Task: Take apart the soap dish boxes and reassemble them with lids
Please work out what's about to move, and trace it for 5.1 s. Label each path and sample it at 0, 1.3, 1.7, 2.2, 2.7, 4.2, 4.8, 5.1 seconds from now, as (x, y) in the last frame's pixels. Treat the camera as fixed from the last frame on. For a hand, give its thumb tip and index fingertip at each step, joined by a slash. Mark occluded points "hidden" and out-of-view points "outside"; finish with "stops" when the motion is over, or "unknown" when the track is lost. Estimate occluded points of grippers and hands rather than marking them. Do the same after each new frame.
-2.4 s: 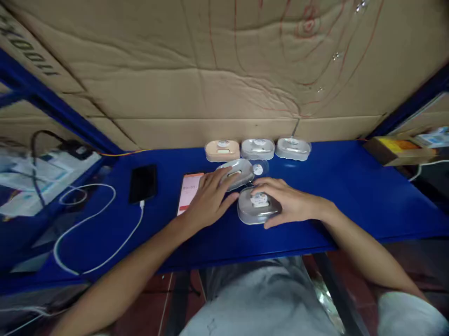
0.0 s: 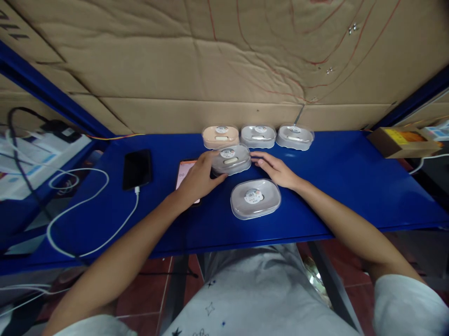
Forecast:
clear soap dish lid with sticker: (255, 197) (270, 160) (273, 156) (273, 156) (273, 156) (273, 156) (272, 158) (275, 163)
gray slotted soap dish insert: (255, 201) (251, 213) (248, 196) (274, 178) (271, 177) (243, 176) (239, 179) (241, 180)
cream soap dish base: hidden (250, 214) (249, 216) (258, 213) (257, 210) (244, 177) (239, 180) (241, 181)
left hand: (225, 175)/(221, 152) (242, 243)/(261, 195) (247, 220)/(250, 178) (241, 235)/(253, 213) (241, 230)/(246, 221) (225, 160)/(235, 162) stops
right hand: (257, 162)/(247, 154) (266, 176)/(260, 166) (255, 217)/(248, 199) (278, 194)/(279, 183) (273, 207)/(260, 186) (250, 197)/(239, 187) (270, 167)/(266, 149) (270, 175)/(269, 155)

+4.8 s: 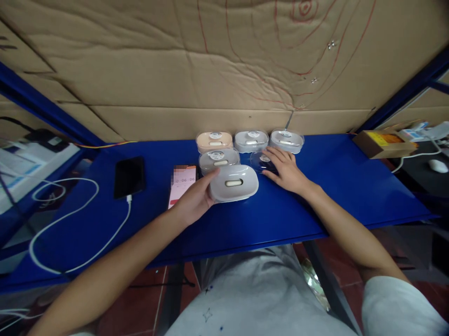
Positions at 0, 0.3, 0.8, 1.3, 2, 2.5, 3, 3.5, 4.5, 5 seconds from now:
clear soap dish lid with sticker: (265, 161) (268, 166) (239, 188) (237, 188) (232, 180) (245, 170) (261, 156) stops
gray slotted soap dish insert: (234, 183) (235, 184) (237, 189) (237, 192) (233, 190) (245, 179) (262, 162) stops
clear soap dish lid with sticker: (219, 159) (219, 159) (219, 159) (219, 159) (219, 159) (219, 159) (220, 159) (231, 179) (239, 185) (220, 166)
gray slotted soap dish insert: (219, 163) (219, 163) (219, 163) (219, 163) (219, 163) (219, 163) (220, 164) (232, 185) (241, 193) (252, 200)
left hand: (221, 169)/(226, 168) (221, 166)/(229, 167) (225, 168)/(237, 171) (225, 171)/(238, 175) (214, 165)/(230, 168) (219, 163)/(236, 175) (218, 176)/(217, 156) (231, 198)/(227, 174) (238, 215)/(234, 167) (227, 188)/(216, 157)
right hand: (263, 170)/(259, 153) (264, 178)/(262, 159) (242, 213)/(234, 183) (241, 216)/(232, 188) (246, 206)/(239, 178) (259, 196)/(248, 168) (274, 173)/(265, 155) (259, 187)/(254, 159) (250, 196)/(241, 178) (228, 176)/(223, 164)

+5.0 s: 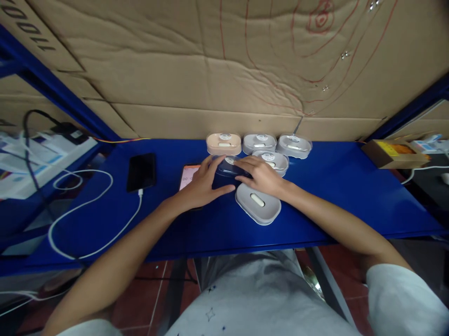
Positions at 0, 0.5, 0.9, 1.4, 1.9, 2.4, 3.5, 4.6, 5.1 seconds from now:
clear soap dish lid with sticker: (230, 167) (225, 158) stops
gray slotted soap dish insert: (257, 203) (254, 200) (241, 200) (241, 196) (240, 192) (235, 186) (237, 178) stops
cream soap dish base: (257, 201) (252, 208) (247, 214) (240, 210) (237, 215) (231, 225) (230, 212) stops
clear soap dish lid with sticker: (224, 140) (224, 140) (224, 140) (224, 140) (224, 140) (224, 140) (221, 141) (258, 129) (292, 194)
peach slotted soap dish insert: (224, 146) (224, 146) (224, 146) (224, 146) (224, 146) (224, 146) (221, 147) (256, 137) (288, 200)
left hand: (234, 188)/(225, 157) (244, 227)/(254, 186) (241, 218)/(248, 185) (244, 208)/(241, 201) (243, 196)/(236, 193) (236, 203)/(237, 188) (241, 234)/(253, 207) (239, 225)/(249, 201) (238, 220)/(249, 198)
right hand: (235, 177)/(231, 165) (249, 226)/(247, 206) (251, 225)/(243, 205) (263, 216)/(248, 210) (258, 225)/(247, 222) (256, 238)/(243, 225) (224, 155)/(219, 135) (256, 152)/(251, 126) (294, 215)/(289, 186)

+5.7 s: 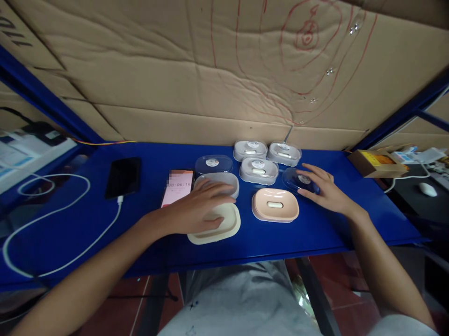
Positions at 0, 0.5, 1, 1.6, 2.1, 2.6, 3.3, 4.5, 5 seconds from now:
gray slotted soap dish insert: (259, 173) (264, 175) (264, 183) (267, 192) (272, 198) (275, 188) (267, 192) (262, 189) (262, 189)
cream soap dish base: hidden hidden (264, 190) (261, 202) (259, 212) (271, 213) (267, 229) stops
peach slotted soap dish insert: (275, 205) (297, 206) (316, 206) (316, 206) (316, 206) (316, 206) (316, 206) (314, 205) (323, 194)
cream soap dish base: (275, 205) (275, 205) (275, 205) (275, 205) (275, 205) (275, 205) (275, 205) hidden (320, 213)
left hand: (222, 217)/(234, 204) (261, 187)/(270, 160) (275, 165)/(275, 170) (266, 181)/(265, 161) (267, 216)/(279, 186) (274, 190)/(269, 191) (264, 212)/(266, 193) (322, 222)/(309, 199) (324, 198)/(310, 201)
right hand: (298, 191)/(294, 173) (301, 222)/(293, 211) (277, 190)/(271, 169) (275, 207)/(260, 203) (275, 220)/(264, 220) (290, 220)/(278, 213) (315, 196)/(307, 184) (319, 226)/(314, 212) (325, 224)/(330, 214)

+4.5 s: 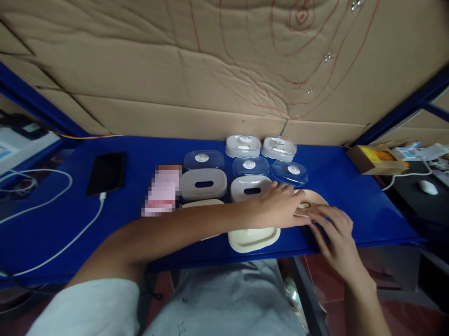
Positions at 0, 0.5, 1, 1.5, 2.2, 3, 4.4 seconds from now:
clear soap dish lid with sticker: (203, 161) (203, 161) (203, 161) (203, 161) (203, 161) (203, 161) (192, 181)
gray slotted soap dish insert: (203, 184) (203, 184) (203, 184) (203, 184) (201, 186) (198, 227) (195, 220)
cream soap dish base: (203, 219) (203, 219) (203, 219) (203, 219) (195, 228) (188, 233) (187, 221)
peach slotted soap dish insert: (306, 205) (316, 194) (302, 194) (298, 196) stops
cream soap dish base: hidden (313, 214) (309, 219) (299, 221) stops
left hand: (314, 223)/(303, 199) (317, 198)/(304, 200) (282, 215)/(285, 200) (196, 245)/(196, 228) (195, 247)/(188, 222) (196, 250)/(175, 213) (155, 223)/(182, 212)
right hand: (311, 227)/(307, 212) (318, 224)/(323, 215) (318, 245)/(316, 238) (257, 246)/(250, 246) (215, 201)/(212, 195) (219, 237)/(207, 234) (194, 204)/(186, 170)

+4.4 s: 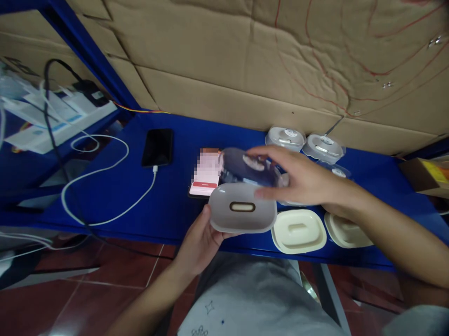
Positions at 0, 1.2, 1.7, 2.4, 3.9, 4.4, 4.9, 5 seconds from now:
clear soap dish lid with sticker: (253, 169) (252, 241) (253, 248) (251, 245) (248, 227) (239, 218) (234, 210) (233, 210)
gray slotted soap dish insert: (243, 207) (244, 229) (246, 238) (246, 236) (237, 229) (233, 218) (230, 212) (230, 212)
cream soap dish base: (243, 208) (233, 209) (238, 220) (239, 218) hidden (199, 213) (200, 206) (200, 207)
left hand: (209, 203)/(227, 196) (245, 296)/(224, 213) (251, 304)/(229, 226) (207, 275)/(229, 223) unknown
right hand: (253, 193)/(245, 156) (269, 235)/(251, 243) (269, 241)/(254, 249) (266, 241)/(248, 253) (254, 255)/(238, 188) (245, 242)/(233, 185) (233, 249)/(238, 178) (232, 250)/(238, 178)

